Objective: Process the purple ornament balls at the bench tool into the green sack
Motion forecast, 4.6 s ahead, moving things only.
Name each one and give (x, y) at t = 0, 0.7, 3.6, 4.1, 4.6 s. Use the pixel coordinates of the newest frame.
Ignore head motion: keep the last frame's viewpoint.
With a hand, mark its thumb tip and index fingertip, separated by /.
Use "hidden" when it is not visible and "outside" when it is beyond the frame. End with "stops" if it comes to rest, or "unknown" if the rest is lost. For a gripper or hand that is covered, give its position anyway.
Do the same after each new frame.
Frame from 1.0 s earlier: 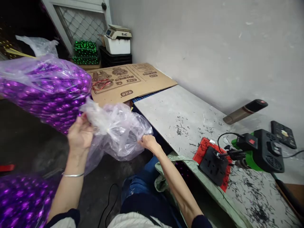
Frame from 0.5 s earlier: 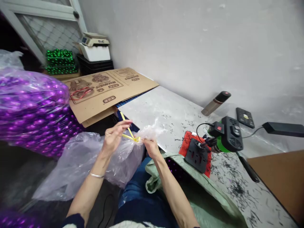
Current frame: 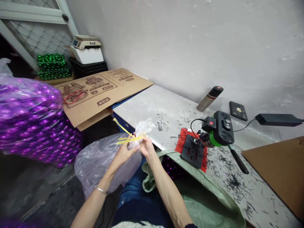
empty translucent plastic bag: (107, 161) (104, 166) (68, 181) (105, 174) (114, 191)
yellow tie strip: (128, 136) (134, 141) (245, 119) stops
left hand: (138, 146)/(135, 137) (132, 145)/(133, 140) unknown

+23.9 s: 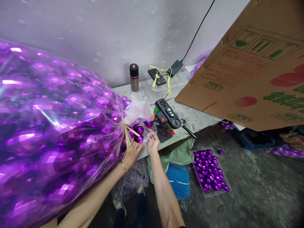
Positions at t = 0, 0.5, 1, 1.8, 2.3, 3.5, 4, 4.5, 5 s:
stool with blue cushion: (178, 181) (178, 181) (178, 181) (178, 181) (178, 181) hidden hidden (172, 166) hidden
left hand: (136, 149)/(144, 144) (136, 149)/(139, 149) (136, 155)/(139, 153) outside/(146, 223) unknown
right hand: (153, 134)/(152, 131) (150, 138)/(150, 135) (145, 142)/(144, 135) (179, 224)/(172, 216) (190, 204)/(190, 204) unknown

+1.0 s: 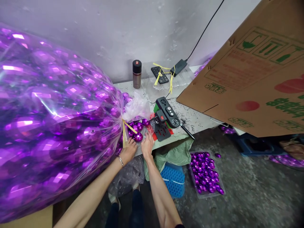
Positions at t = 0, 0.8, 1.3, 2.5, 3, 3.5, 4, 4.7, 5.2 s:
large clear bag of purple balls: (55, 120) (61, 125) stops
green woven sack: (172, 154) (172, 154) (172, 154) (172, 154) (172, 154) (172, 154) (168, 153) (178, 158) (173, 154)
stool with blue cushion: (173, 181) (173, 181) (173, 181) hidden hidden (168, 165) hidden hidden hidden
left hand: (133, 152)/(136, 150) (135, 225)/(139, 217) unknown
right hand: (143, 139)/(143, 133) (170, 221)/(165, 213) (183, 203)/(183, 203) unknown

